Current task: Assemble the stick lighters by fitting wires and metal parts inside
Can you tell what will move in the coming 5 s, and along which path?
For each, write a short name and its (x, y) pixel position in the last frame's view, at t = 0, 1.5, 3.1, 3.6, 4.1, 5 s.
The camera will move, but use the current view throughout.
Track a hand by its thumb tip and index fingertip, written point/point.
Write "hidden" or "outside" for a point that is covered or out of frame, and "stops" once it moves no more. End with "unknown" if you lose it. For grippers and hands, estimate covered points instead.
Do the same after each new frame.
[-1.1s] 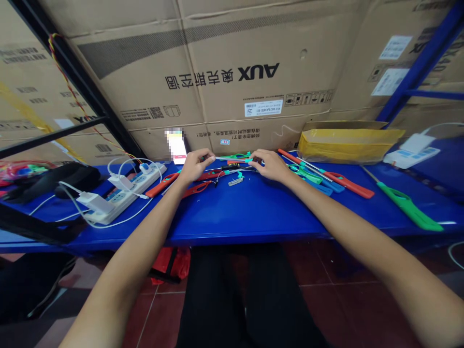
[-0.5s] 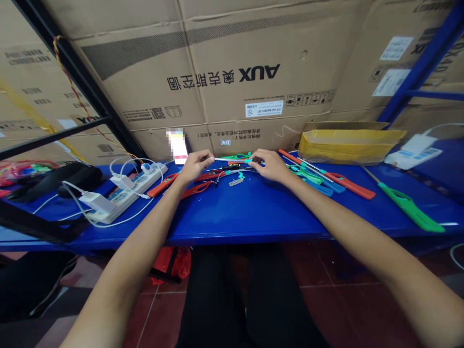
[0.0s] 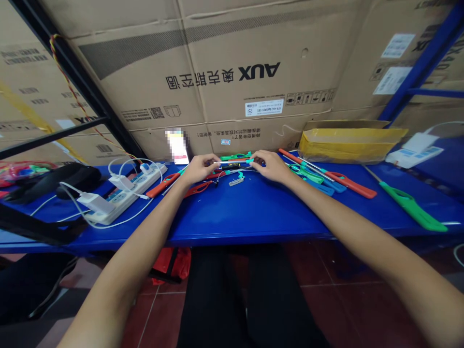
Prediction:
metal tube with green cap: (233, 162) (232, 163) (207, 160) (207, 161) (207, 160) (215, 159)
left hand: (220, 164)/(220, 165) (218, 158)/(213, 169) (198, 143)/(195, 155) (198, 149)/(198, 152) (198, 150)/(199, 152) (216, 157)/(214, 161)

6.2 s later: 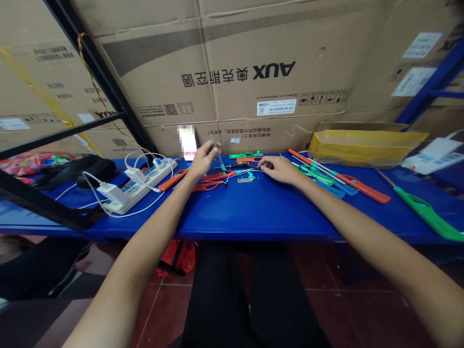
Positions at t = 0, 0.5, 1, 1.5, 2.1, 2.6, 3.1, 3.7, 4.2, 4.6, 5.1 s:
left hand: (219, 150)/(221, 148) (220, 154)/(220, 156) (218, 156)/(218, 158) (221, 155)/(216, 158) (220, 153)/(217, 155) (221, 151)/(218, 155) (222, 157)/(218, 157) (218, 156)/(220, 154) (215, 157)/(215, 157) (212, 160)/(216, 161) (209, 160)/(213, 165)

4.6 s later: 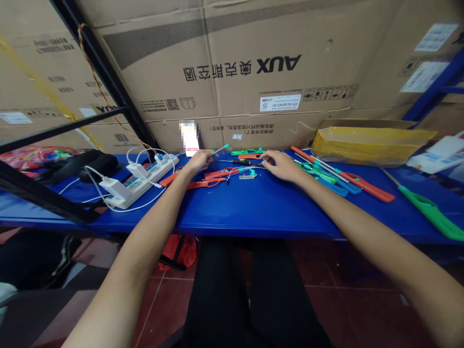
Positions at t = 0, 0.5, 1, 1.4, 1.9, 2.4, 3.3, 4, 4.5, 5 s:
metal tube with green cap: (217, 152) (217, 155) (219, 153) (231, 160) (233, 166) (234, 165) (238, 165) (239, 164) (240, 163) (236, 158)
left hand: (214, 156)/(218, 158) (211, 157)/(214, 162) (214, 154)/(216, 160) (225, 162)/(227, 163) (226, 166)/(231, 166) (227, 165)/(233, 164) (226, 167)/(232, 164) (230, 165)/(233, 166) (230, 164)/(234, 162) (229, 155)/(228, 153)
right hand: (263, 163)/(257, 162) (261, 165)/(258, 166) (252, 177)/(250, 175) (253, 177)/(251, 173) (254, 176)/(253, 174) (254, 176)/(253, 175) (254, 176)/(252, 174) (259, 175)/(252, 174) (257, 171)/(254, 174) (258, 171)/(252, 170)

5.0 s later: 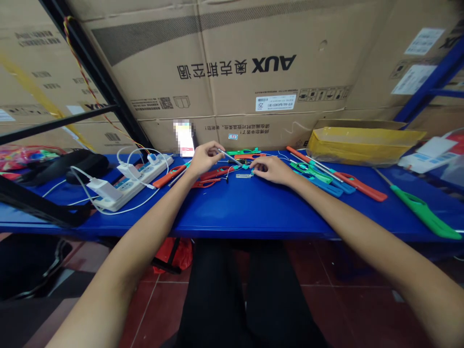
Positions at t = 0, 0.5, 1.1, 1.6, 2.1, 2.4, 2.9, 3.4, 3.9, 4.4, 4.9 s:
metal tube with green cap: (232, 159) (235, 156) (238, 159) (239, 160) (239, 159) (239, 158) (239, 158) (239, 159) (238, 161) stops
left hand: (225, 156)/(224, 153) (222, 152)/(220, 149) (226, 156)/(224, 153) (228, 157)/(226, 154) (228, 157)/(225, 158) (227, 157)/(223, 158) (227, 153)/(218, 163) (227, 153)/(221, 163) (233, 156)/(228, 167) (239, 162)/(235, 166) (247, 168)/(246, 165)
right hand: (254, 171)/(248, 171) (254, 169)/(250, 167) (254, 167)/(251, 167) (254, 167)/(252, 167) (254, 166)/(253, 168) (254, 165)/(253, 167) (254, 165)/(251, 166) (254, 165)/(250, 165) (250, 165)/(247, 164) (253, 164)/(246, 159) (249, 166)/(241, 161)

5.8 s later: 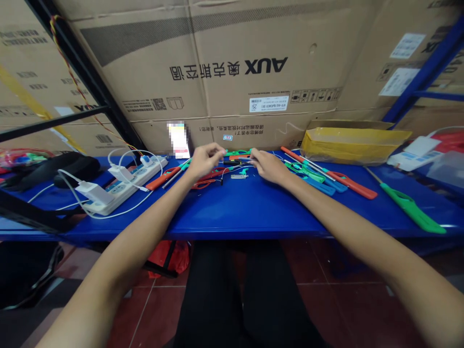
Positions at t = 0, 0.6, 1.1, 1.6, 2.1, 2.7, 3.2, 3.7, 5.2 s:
metal tube with green cap: (242, 161) (240, 161) (238, 164) (239, 165) (235, 163) (234, 166) (236, 165) (237, 164) (233, 167)
left hand: (227, 153)/(225, 157) (233, 163)/(234, 159) (237, 166)/(240, 163) (238, 165)/(238, 164) (238, 166)/(238, 162) (240, 168)/(233, 169) (238, 166)/(237, 168) (235, 163)/(241, 162) (221, 166)/(220, 168)
right hand: (252, 162)/(249, 161) (249, 162)/(247, 164) (246, 166)/(241, 166) (245, 166)/(238, 165) (243, 168)/(237, 165) (242, 168)/(240, 167) (244, 166)/(244, 168) (247, 164)/(238, 161) (254, 174)/(252, 176)

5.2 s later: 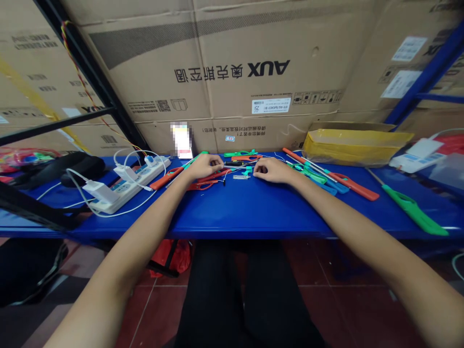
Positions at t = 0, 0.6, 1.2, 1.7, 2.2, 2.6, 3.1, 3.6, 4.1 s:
small clear lighter fuel tank: (241, 177) (241, 177) (243, 175) (244, 171) (242, 168) (242, 168) (230, 156) (230, 160) hidden
left hand: (223, 166)/(222, 168) (232, 169)/(234, 167) (240, 176)/(241, 176) (241, 174)/(241, 174) (237, 169)/(239, 168) (238, 170)/(239, 168) (232, 165)/(235, 163) (234, 157)/(226, 170) (227, 158)/(223, 168)

